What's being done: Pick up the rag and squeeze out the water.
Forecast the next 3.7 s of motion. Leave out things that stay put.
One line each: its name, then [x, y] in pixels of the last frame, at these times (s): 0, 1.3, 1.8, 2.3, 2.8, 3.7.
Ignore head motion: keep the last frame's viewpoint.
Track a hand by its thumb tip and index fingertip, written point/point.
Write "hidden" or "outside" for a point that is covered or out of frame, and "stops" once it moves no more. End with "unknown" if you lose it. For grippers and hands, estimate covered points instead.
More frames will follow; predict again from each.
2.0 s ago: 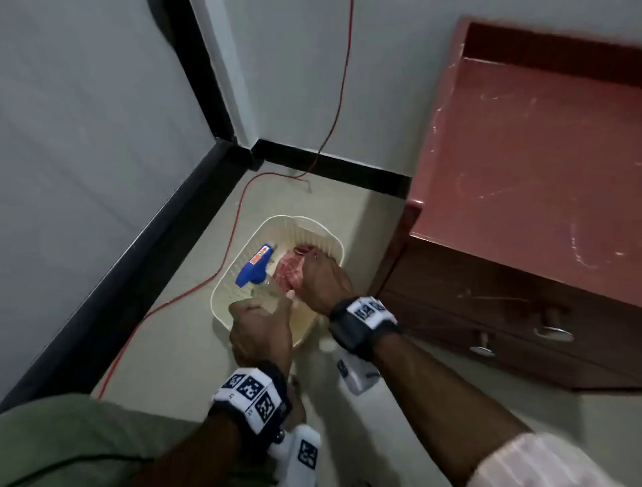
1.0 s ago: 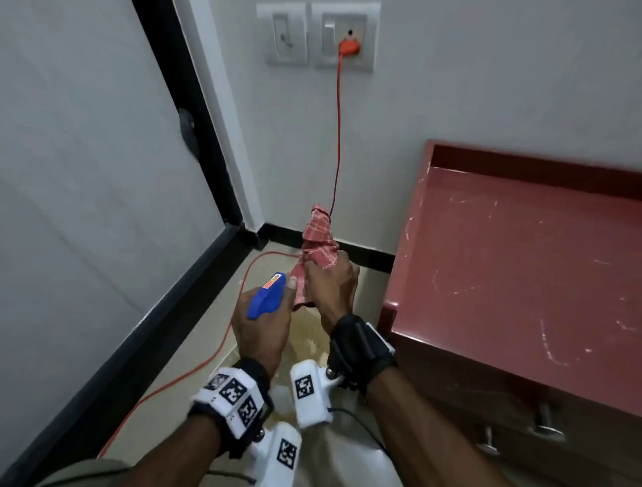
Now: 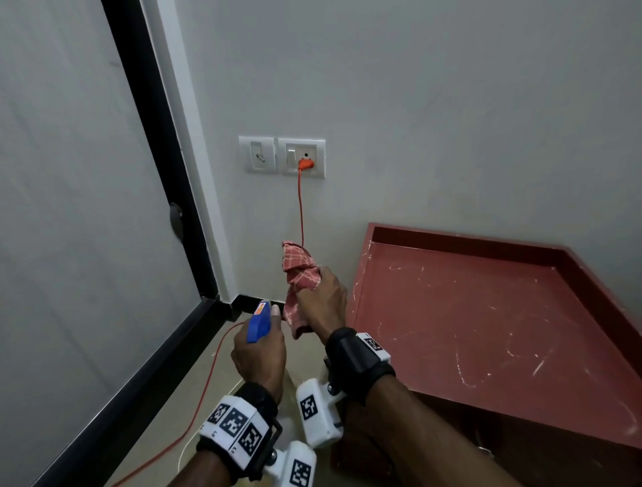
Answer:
red checked rag: [299, 278] [295, 269] [296, 267] [298, 269] [304, 270] [319, 267]
spray bottle with blue nozzle: [259, 326] [262, 318] [249, 322] [265, 336] [274, 323] [291, 365]
left hand: [276, 307]/[279, 324] [293, 295]/[286, 321] [296, 295]/[279, 330] [297, 301]/[294, 328] [299, 307]/[295, 334] [312, 315]/[308, 342]
right hand: [302, 289]/[306, 274] [292, 295]/[295, 285] [294, 285]/[296, 271] [300, 288]/[297, 277] [291, 293]/[297, 284] [300, 279]/[312, 273]

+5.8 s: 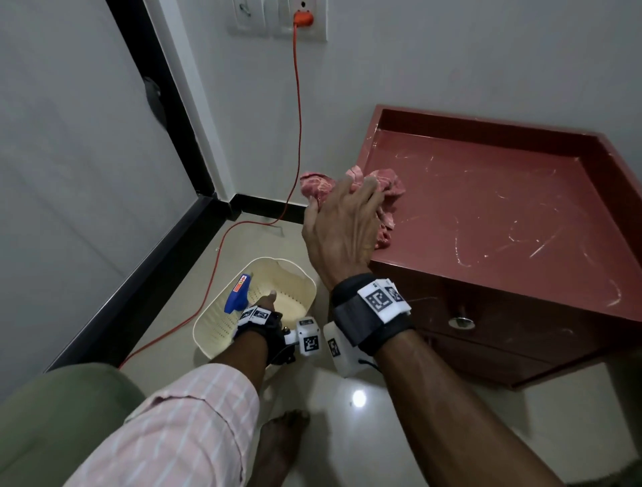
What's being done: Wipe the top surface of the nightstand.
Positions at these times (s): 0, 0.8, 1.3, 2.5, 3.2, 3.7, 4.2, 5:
red checked rag: [369, 193] [349, 195] [341, 191] [356, 172] [384, 188] [403, 198] [371, 132] hidden
spray bottle with blue nozzle: [242, 299] [251, 322] stops
left hand: [272, 296]/[267, 306] [318, 175]/[314, 198] [317, 161]/[317, 188] [319, 140]/[331, 186] [323, 152]/[332, 181] [335, 165]/[351, 166] [333, 163]/[341, 166] [382, 170]/[377, 179]
right hand: [313, 202]/[337, 197] [329, 212]/[335, 213] [325, 209]/[338, 213] [318, 210]/[345, 190] [334, 169]/[342, 172] [347, 160]/[349, 157] [353, 156]/[357, 154] [358, 124]/[364, 122]

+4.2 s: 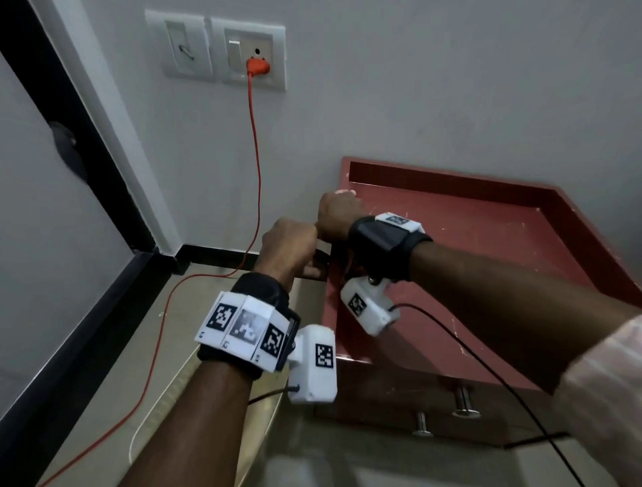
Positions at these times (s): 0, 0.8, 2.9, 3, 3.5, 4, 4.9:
red checked rag: [345, 193] hidden [387, 172] [406, 173] [432, 175] [475, 182] [517, 190]
left hand: [308, 239]/[318, 242] [367, 245]/[359, 252] [364, 247]/[344, 219] [376, 252]/[352, 220] [397, 197]/[391, 161] [420, 220]/[410, 173] [468, 227]/[463, 176]
right hand: [327, 220]/[329, 216] [328, 180]/[333, 176] [389, 176]/[393, 175] [410, 180]/[414, 174] [438, 189]/[444, 175] [420, 176]/[423, 167] [521, 192]/[530, 186]

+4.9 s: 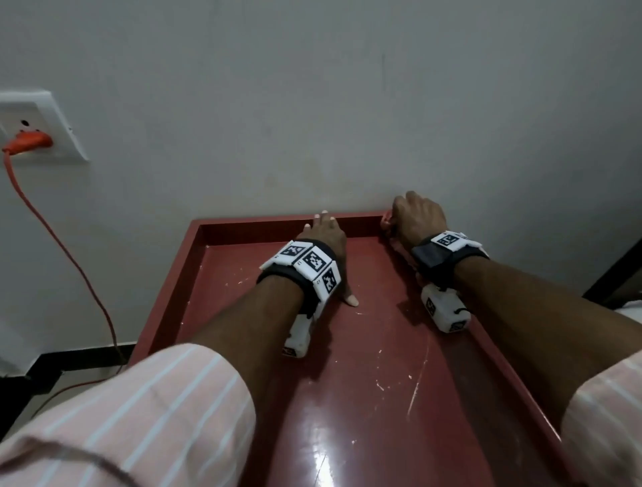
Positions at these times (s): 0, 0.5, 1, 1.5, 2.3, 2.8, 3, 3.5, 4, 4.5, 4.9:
red checked rag: [388, 222] [402, 243] [416, 265] [431, 288] [430, 281] [425, 288] [428, 284] [447, 326] [439, 313] [490, 399] [478, 369]
left hand: [344, 274]/[329, 218] [369, 244]/[365, 215] [390, 254]/[382, 219] [417, 287]/[401, 262] [410, 275]/[400, 262] [415, 295]/[404, 274] [424, 312]/[410, 280] [443, 328]/[421, 303] [428, 311]/[413, 294] [492, 428]/[446, 343] [468, 376]/[448, 328]
right hand: [392, 223]/[400, 215] [400, 227]/[403, 224] [422, 234]/[426, 230] [433, 251]/[434, 246] [432, 253]/[437, 248] [417, 231]/[419, 233] [431, 241]/[430, 237] [445, 269]/[445, 268] [442, 262]/[441, 255] [501, 329]/[500, 333] [461, 295]/[458, 287]

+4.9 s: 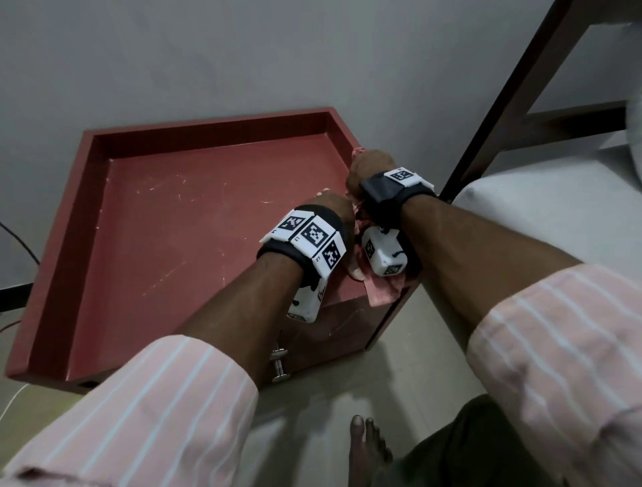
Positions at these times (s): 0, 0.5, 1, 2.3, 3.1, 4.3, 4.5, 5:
red checked rag: [367, 236] [373, 257] [382, 279] [329, 240] [347, 264] [355, 229] [320, 250] [378, 272]
left hand: [352, 238]/[342, 207] [363, 278]/[339, 230] [367, 287]/[348, 249] [321, 304]/[298, 257] [310, 317]/[271, 281] [312, 325]/[270, 280] [305, 308]/[279, 263] [319, 336]/[275, 271]
right hand: [352, 179]/[351, 174] [379, 207]/[377, 214] [397, 217]/[397, 235] [316, 272]/[324, 261] [335, 256]/[355, 242] [342, 249]/[365, 218] [296, 277]/[306, 261] [352, 277]/[392, 264]

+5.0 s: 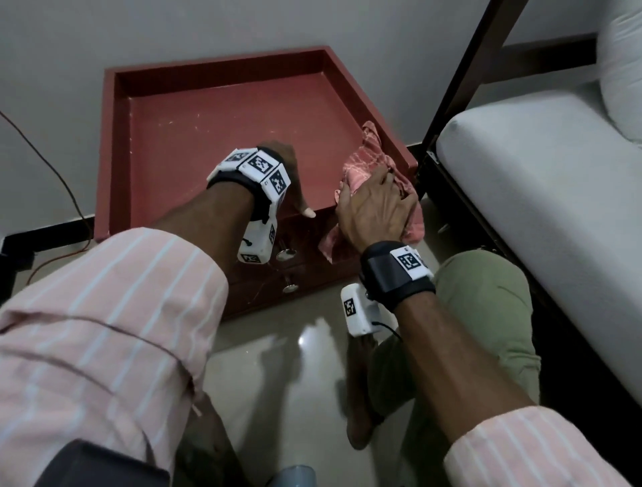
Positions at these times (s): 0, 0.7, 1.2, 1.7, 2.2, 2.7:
red checked rag: [369, 179] [318, 155] [333, 146] [331, 132] [299, 143] [307, 157]
left hand: [323, 219]/[285, 177] [323, 214]/[295, 180] [313, 213]/[281, 176] [301, 203]/[270, 174] [295, 190]/[265, 171] [301, 205]/[276, 178]
right hand: [348, 182]/[381, 173] [315, 118]/[327, 114] [303, 158]/[317, 140] [299, 145]/[312, 140] [273, 161]/[272, 153] [297, 170]/[297, 158]

